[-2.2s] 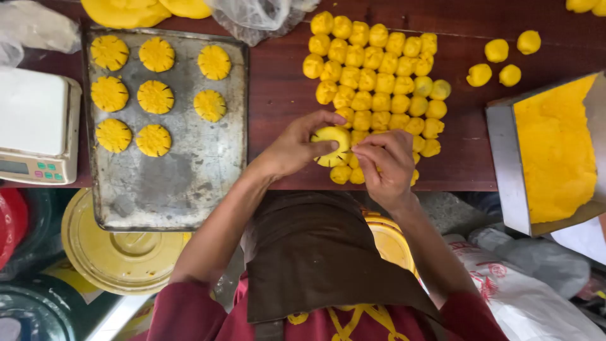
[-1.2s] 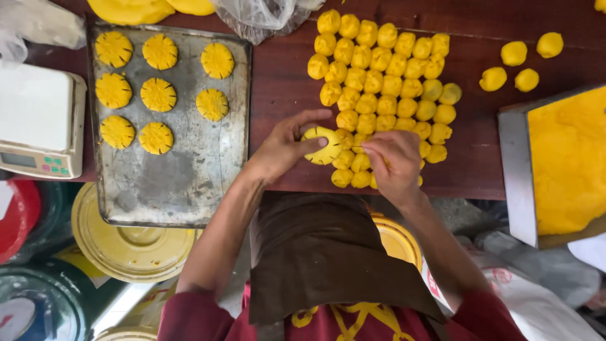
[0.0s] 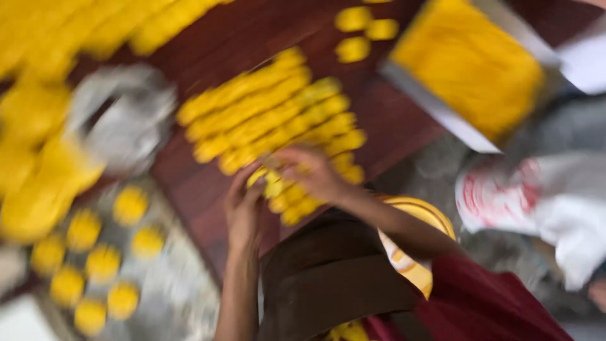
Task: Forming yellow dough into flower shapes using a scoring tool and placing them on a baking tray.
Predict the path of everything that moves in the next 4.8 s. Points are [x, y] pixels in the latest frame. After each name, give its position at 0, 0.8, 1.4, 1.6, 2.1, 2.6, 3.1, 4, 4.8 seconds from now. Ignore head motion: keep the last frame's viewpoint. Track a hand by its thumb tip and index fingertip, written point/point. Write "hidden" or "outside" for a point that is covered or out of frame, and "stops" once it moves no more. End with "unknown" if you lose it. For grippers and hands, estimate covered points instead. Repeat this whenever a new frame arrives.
yellow dough piece: [266, 180] [410, 66] [400, 76] [396, 80] [387, 89] [299, 147] [219, 234] [206, 254] [198, 254]
yellow dough piece: hidden hidden [264, 194] [264, 194] [264, 194] [264, 194] [264, 194] [264, 194] [277, 190]
left hand: [262, 182]/[257, 164] [354, 127]/[345, 110] [350, 130]/[338, 111] [350, 132]/[338, 113] [358, 114]/[350, 94] [288, 161]/[280, 148] [205, 258]/[196, 250] [206, 238]/[182, 229] [285, 194]/[276, 184]
right hand: [282, 173]/[276, 158] [423, 84]/[423, 73] [402, 116]/[416, 76] [407, 111]/[411, 83] [448, 63]/[393, 71] [312, 133]/[289, 137] [210, 230]/[210, 223] [278, 210]/[269, 203] [319, 171]/[311, 160]

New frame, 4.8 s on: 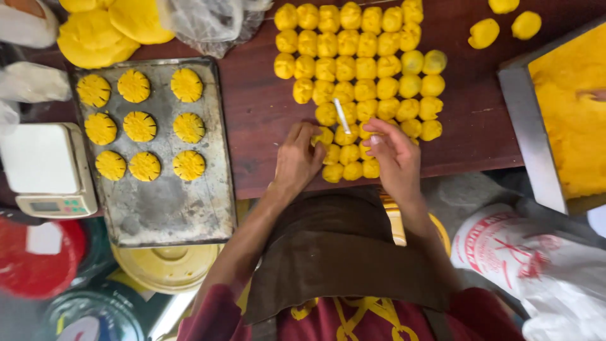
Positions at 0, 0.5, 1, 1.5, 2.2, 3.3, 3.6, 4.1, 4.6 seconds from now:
thin metal scoring blade: [342, 116] [342, 116] [342, 116] [342, 116] [342, 116] [342, 116] [342, 116] [342, 106] [353, 110]
yellow dough piece: [322, 137] [273, 131] [286, 131] [282, 136] [288, 134] [302, 136] [304, 130] [286, 128] [295, 132]
left hand: [321, 145]/[317, 130] [280, 139]/[274, 115] [281, 136]/[277, 116] [281, 140]/[279, 118] [289, 128]/[289, 123] [288, 133]/[286, 115] [299, 135]/[295, 122] [309, 167]/[301, 135] [297, 134]/[285, 109]
right hand: [375, 140]/[371, 124] [289, 142]/[285, 118] [296, 134]/[293, 118] [302, 138]/[301, 123] [300, 124]/[300, 122] [278, 95]/[270, 69] [364, 86]/[367, 71] [348, 109]/[353, 93] [353, 115]/[366, 108]

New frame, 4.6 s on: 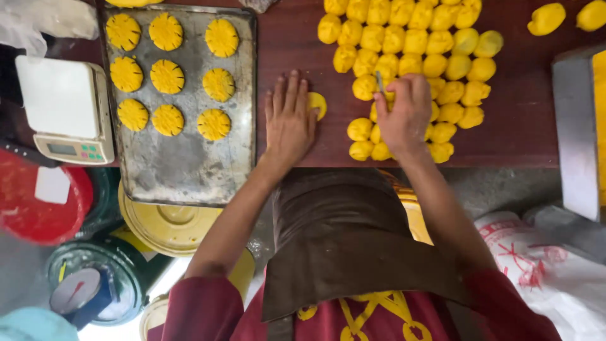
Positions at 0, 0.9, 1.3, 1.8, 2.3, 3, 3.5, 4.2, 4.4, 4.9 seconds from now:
thin metal scoring blade: [381, 85] [367, 90] [357, 94] [364, 101] [409, 105] [416, 102] [397, 102] [373, 102] [367, 102] [383, 96]
yellow dough piece: [313, 105] [296, 79] [329, 75] [341, 85] [364, 81] [375, 81] [365, 89] [324, 87] [324, 91] [333, 96]
left hand: [314, 112]/[305, 83] [293, 75]/[292, 61] [334, 84]/[332, 53] [350, 90]/[346, 61] [374, 87]/[385, 44] [388, 85]/[396, 59] [376, 89]/[382, 61] [331, 94]/[337, 68] [333, 91]/[344, 70] [336, 96]/[342, 72]
right hand: [375, 97]/[390, 91] [359, 116]/[363, 111] [367, 95]/[371, 91] [385, 101]/[385, 99] [427, 104]/[430, 101] [432, 104]/[438, 103] [431, 107]/[437, 105] [400, 106]/[403, 104] [381, 101]/[381, 99] [400, 95]/[401, 93]

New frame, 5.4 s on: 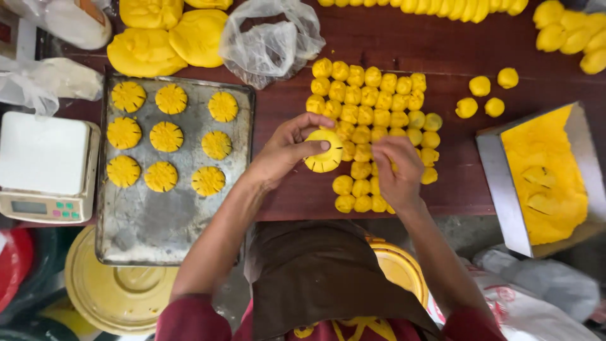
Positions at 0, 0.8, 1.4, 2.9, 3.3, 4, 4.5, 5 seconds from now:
thin metal scoring blade: [371, 147] [359, 145] hidden [360, 157] [341, 171] stops
yellow dough piece: [323, 151] [324, 145] [319, 149] [317, 160] [328, 163] [439, 225] [573, 263] [538, 255]
left hand: [329, 146]/[337, 123] [325, 147]/[333, 126] [325, 150]/[332, 118] [323, 165]/[328, 136] [324, 165]/[328, 150] [417, 199]/[423, 185] [504, 223]/[535, 198] [516, 221]/[553, 201]
right hand: [378, 151]/[376, 148] [374, 144]/[373, 145] [367, 146]/[367, 144] [366, 154]/[365, 151] [346, 162]/[343, 144] [454, 231]/[445, 218] [583, 272]/[577, 260] [546, 265]/[542, 253]

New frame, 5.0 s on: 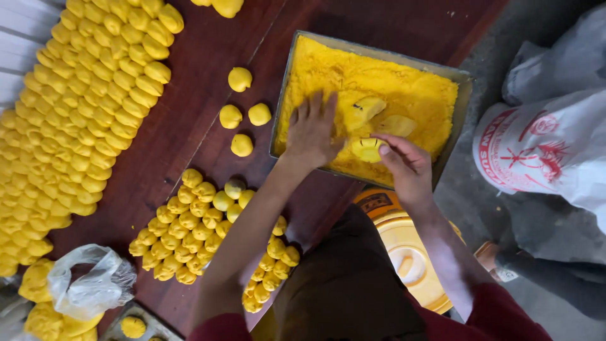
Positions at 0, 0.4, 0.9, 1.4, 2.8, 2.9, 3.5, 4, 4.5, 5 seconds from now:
yellow dough piece: [370, 149] [369, 153] [355, 149] [358, 143] [303, 128] [301, 127] [286, 174] [236, 320] outside outside
left hand: [341, 128]/[332, 85] [322, 116]/[325, 103] [334, 157]/[324, 138] [323, 128]/[325, 103] [284, 215]/[273, 190] [281, 215]/[264, 187] [266, 183]/[270, 164] outside/[223, 327] outside outside
right hand: [383, 150]/[376, 139] [382, 149]/[373, 139] [368, 144]/[362, 136] [370, 137]/[365, 128] [303, 140]/[301, 123] [308, 123]/[305, 115] [288, 159]/[270, 168] [215, 332]/[220, 316] outside outside

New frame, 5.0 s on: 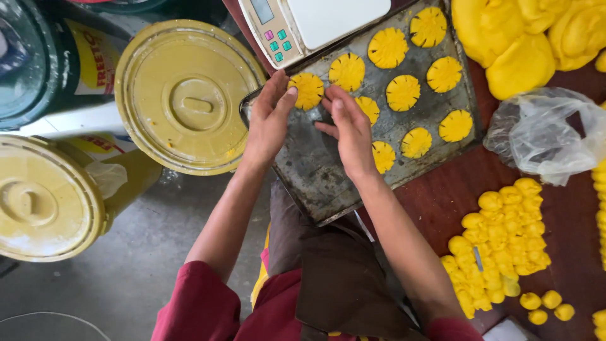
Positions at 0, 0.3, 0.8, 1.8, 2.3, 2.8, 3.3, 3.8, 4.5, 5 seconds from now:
thin metal scoring blade: [478, 259] [478, 259] [478, 259] [478, 259] [478, 259] [478, 259] [478, 259] [478, 259] [478, 259] [506, 266]
yellow dough piece: [305, 91] [311, 87] [420, 126] stops
yellow dough piece: [449, 264] [449, 264] [449, 264] [459, 230] [453, 230] [444, 218] [453, 229] [445, 224] [449, 228] [452, 230]
left hand: [290, 90]/[280, 71] [292, 89]/[284, 69] [337, 74]/[348, 37] [445, 237]/[475, 230] [448, 233]/[472, 226] [448, 218]/[460, 214] [454, 227]/[464, 227] [451, 220]/[455, 217] [443, 228]/[452, 222] [451, 231]/[463, 226]
right hand: [341, 102]/[333, 88] [350, 100]/[339, 85] [438, 206]/[440, 184] [450, 248]/[473, 242] [451, 237]/[462, 234] [442, 224]/[452, 223] [455, 235]/[466, 235] [447, 230]/[456, 230] [472, 188]/[508, 183] [498, 273]/[511, 272]

